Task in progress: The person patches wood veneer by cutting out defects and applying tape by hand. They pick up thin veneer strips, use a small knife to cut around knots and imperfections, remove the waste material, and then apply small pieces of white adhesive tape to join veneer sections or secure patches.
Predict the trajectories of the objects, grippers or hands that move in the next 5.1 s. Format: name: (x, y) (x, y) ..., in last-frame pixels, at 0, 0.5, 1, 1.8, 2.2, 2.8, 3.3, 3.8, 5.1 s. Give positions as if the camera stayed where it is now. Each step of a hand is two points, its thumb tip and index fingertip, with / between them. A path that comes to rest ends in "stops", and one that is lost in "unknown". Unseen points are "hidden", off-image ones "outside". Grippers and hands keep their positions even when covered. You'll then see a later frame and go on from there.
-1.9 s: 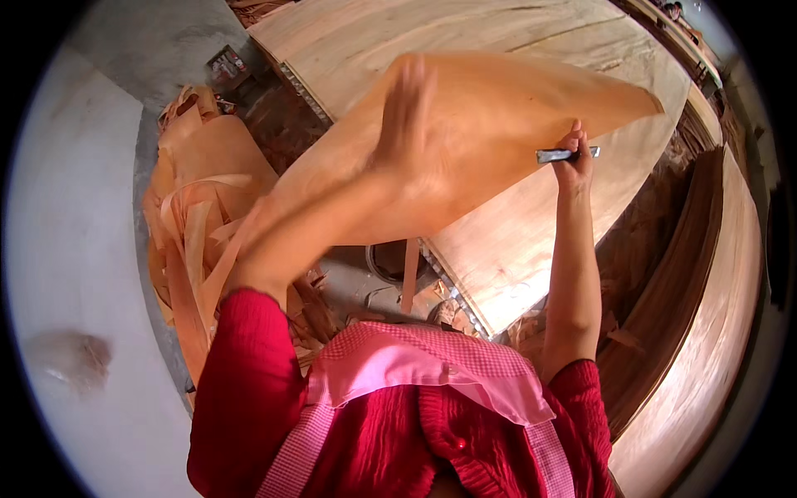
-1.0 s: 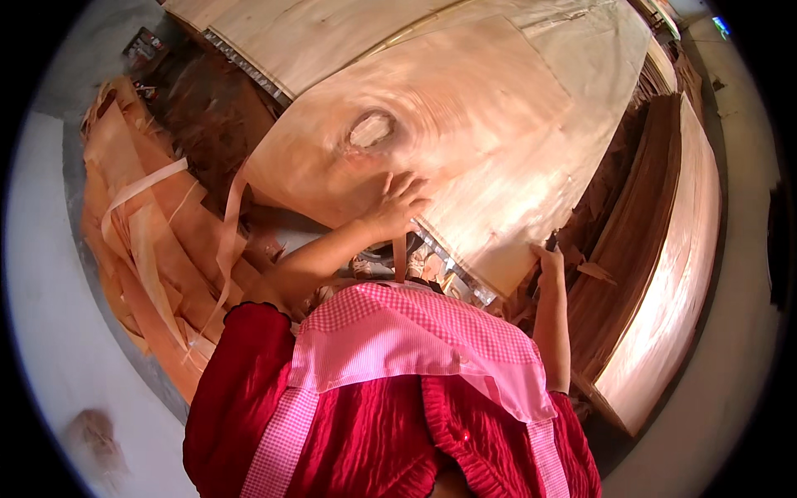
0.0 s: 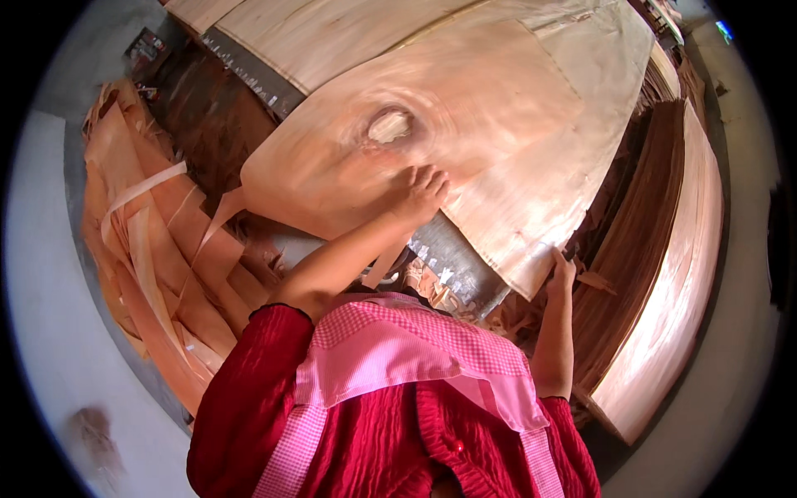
small dark utility knife: (567, 255) (406, 187) (326, 111) (335, 117) (334, 137) (398, 190) (449, 210) (438, 212) (285, 369)
orange veneer sheet with a knot hole: (423, 121) (396, 125) (394, 125) (398, 126) (399, 127) (413, 129) (440, 120) (433, 108) (433, 108)
tapered orange veneer offcut: hidden hidden hidden hidden hidden (292, 185) (302, 193) (195, 210) hidden
large pale veneer sheet: (554, 156) (494, 29) (494, 29) (494, 29) (494, 29) (494, 29) (494, 29) (494, 29) hidden
left hand: (439, 202)/(447, 182) (320, 135)/(305, 119) (327, 133)/(306, 119) (321, 133)/(300, 120) (319, 133)/(300, 122) (379, 200)/(361, 174) (376, 234)/(359, 181) (151, 219)/(155, 224) outside
right hand: (556, 249)/(558, 250) (391, 176)/(390, 169) (327, 121)/(324, 101) (331, 129)/(333, 109) (345, 146)/(345, 130) (416, 210)/(405, 181) (447, 226)/(471, 183) (427, 233)/(426, 216) (270, 376)/(280, 376)

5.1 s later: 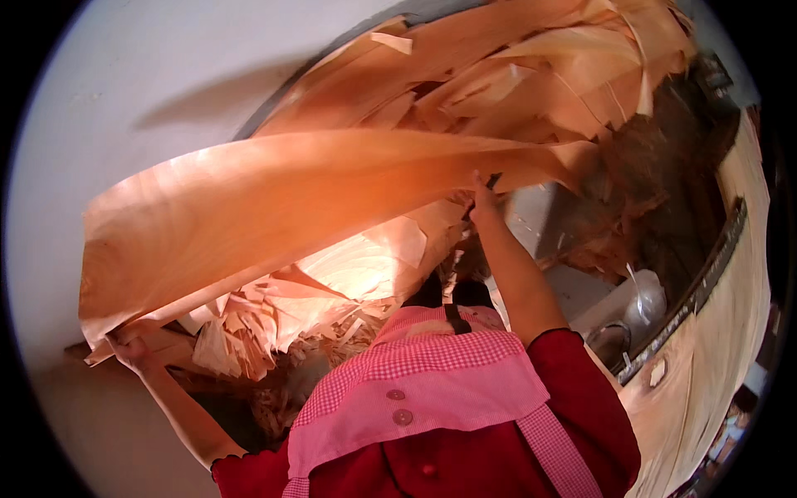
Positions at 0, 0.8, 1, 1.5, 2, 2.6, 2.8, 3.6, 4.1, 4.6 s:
small dark utility knife: (483, 195) (440, 64) (220, 187) (493, 169) (551, 97) (505, 0) (512, 17) (533, 70) (501, 52) (530, 121)
long wide orange veneer sheet: (286, 205) (188, 204) (239, 125) (346, 148) (433, 135) (412, 150) (420, 137) (418, 68) (430, 67) (440, 65)
left hand: (121, 324)/(107, 318) (131, 332)/(135, 320) (158, 319)/(168, 302) (259, 232)/(260, 220) (378, 120)/(383, 110) (352, 123)/(357, 121) (369, 109)/(367, 109) (378, 24)/(369, 20) (429, 80)/(433, 60) (417, 106)/(428, 90)
right hand: (478, 173)/(471, 183) (413, 48)/(411, 41) (217, 213)/(220, 209) (478, 165)/(484, 158) (542, 94)/(549, 90) (508, 7)/outside (516, 22)/(512, 8) (524, 65)/(527, 60) (494, 52)/(496, 49) (520, 118)/(522, 119)

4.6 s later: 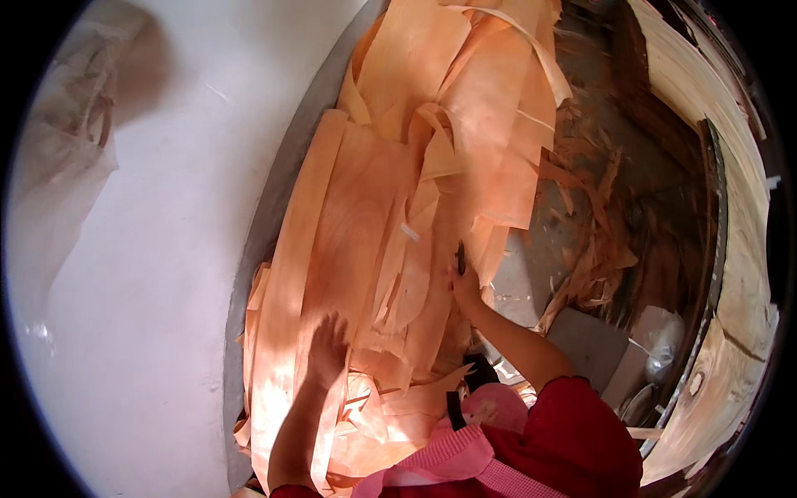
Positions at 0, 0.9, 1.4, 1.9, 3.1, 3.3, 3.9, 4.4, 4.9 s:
small dark utility knife: (461, 259) (526, 475) outside outside outside outside hidden (710, 447) (726, 415)
orange veneer sheet with a knot hole: (710, 392) (710, 392) (710, 392) (710, 392) (707, 394) (712, 430) hidden (700, 433) (699, 428)
long wide orange veneer sheet: (336, 274) (304, 325) (304, 325) (304, 325) hidden hidden hidden hidden hidden
left hand: (347, 344)/(344, 322) (412, 483)/(419, 474) (613, 464)/(625, 456) (618, 400)/(624, 385) (689, 430)/(692, 424) unknown
right hand: (449, 266)/(451, 261) (522, 479)/(520, 469) outside outside/(617, 496) outside/(645, 496) outside unknown

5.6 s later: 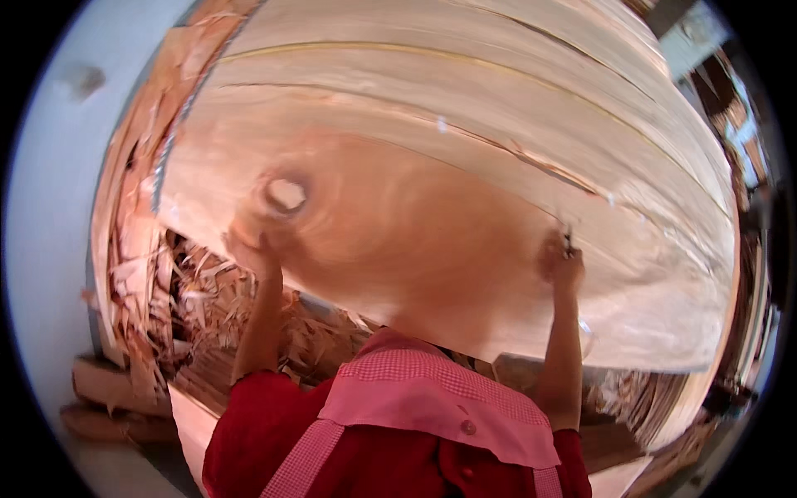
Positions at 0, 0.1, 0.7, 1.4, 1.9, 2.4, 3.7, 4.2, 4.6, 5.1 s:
small dark utility knife: (568, 243) (569, 245) (558, 246) (553, 304) (630, 279) (644, 252) (632, 261) (636, 281) (626, 297) (636, 251)
orange veneer sheet with a knot hole: (398, 237) (387, 227) (385, 234) (434, 262) (484, 243) (497, 233) (495, 233) (491, 233) (485, 234) (507, 230)
left hand: (261, 235)/(235, 236) (256, 265)/(252, 270) (288, 261)/(291, 263) (360, 167)/(369, 145) (408, 142)/(407, 139) (440, 126)/(439, 123) (438, 147)/(434, 122) (448, 149)/(450, 124) (431, 145)/(430, 136) (443, 125)/(434, 123)
right hand: (549, 248)/(565, 251) (550, 253)/(562, 259) (545, 251)/(548, 256) (546, 297)/(549, 299) (616, 280)/(617, 288) (630, 256)/(630, 263) (618, 263)/(618, 269) (621, 275)/(624, 279) (617, 287)/(619, 285) (623, 252)/(623, 258)

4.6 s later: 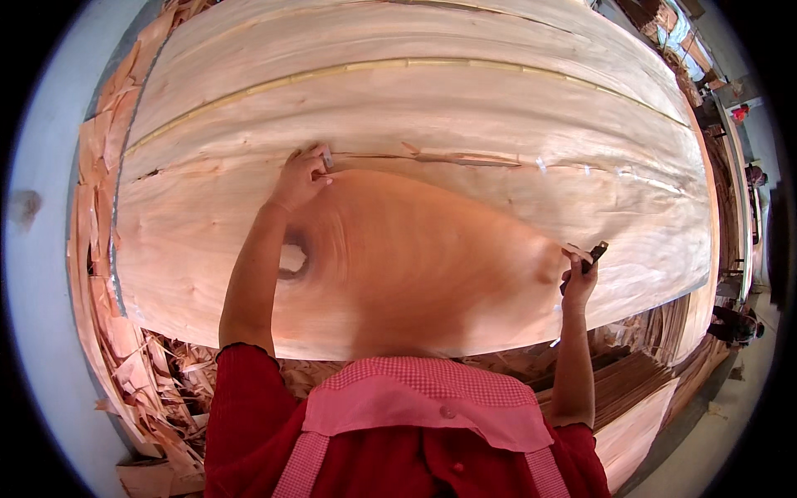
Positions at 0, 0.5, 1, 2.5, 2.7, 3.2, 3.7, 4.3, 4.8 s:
small dark utility knife: (588, 261) (589, 206) (585, 188) (341, 165) (353, 172) (459, 186) (544, 182) (400, 148) (395, 145)
orange veneer sheet with a knot hole: (405, 255) (433, 239) (428, 228) (380, 237) (384, 237) (406, 235) (437, 230) (392, 238) (388, 238)
left hand: (327, 177)/(322, 169) (332, 150)/(324, 151) (337, 145)/(330, 139) (340, 161)/(329, 142) (344, 159)/(325, 143) (367, 165)/(359, 151) (392, 167)/(360, 149) (398, 165)/(365, 152) (399, 167)/(364, 152)
right hand: (575, 254)/(577, 250) (574, 211)/(576, 217) (574, 193)/(580, 196) (346, 157)/(351, 155) (365, 175)/(360, 159) (469, 187)/(444, 176) (552, 182)/(533, 172) (419, 155)/(408, 140) (390, 148)/(382, 140)

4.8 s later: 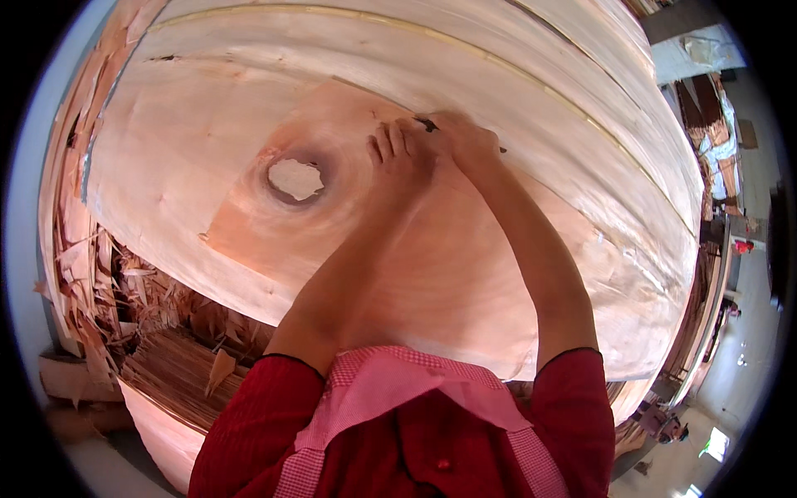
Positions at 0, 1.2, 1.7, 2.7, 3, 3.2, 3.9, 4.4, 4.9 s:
small dark utility knife: (442, 129) (576, 257) (470, 169) stops
orange veneer sheet with a knot hole: (398, 224) (455, 249) (439, 244) (425, 367) (455, 429) (110, 198) (238, 111) stops
curled strip of white tape: (543, 373) (543, 373) (543, 373) (543, 373) (543, 373) (543, 373) (523, 353) stops
left hand: (434, 153)/(406, 122) (430, 162)/(421, 127) (407, 152)/(402, 129) (382, 189)/(388, 172) (192, 136)/(193, 135) (109, 75)/(112, 77) (476, 358)/(507, 336) (493, 353)/(522, 331) (492, 350)/(523, 340)
right hand: (434, 130)/(428, 118) (577, 266)/(584, 246) (527, 188)/(542, 168) (589, 467)/(594, 457) (577, 393)/(615, 359) (558, 325)/(567, 316) (521, 342)/(524, 347) (516, 344)/(519, 346) (505, 354)/(509, 349)

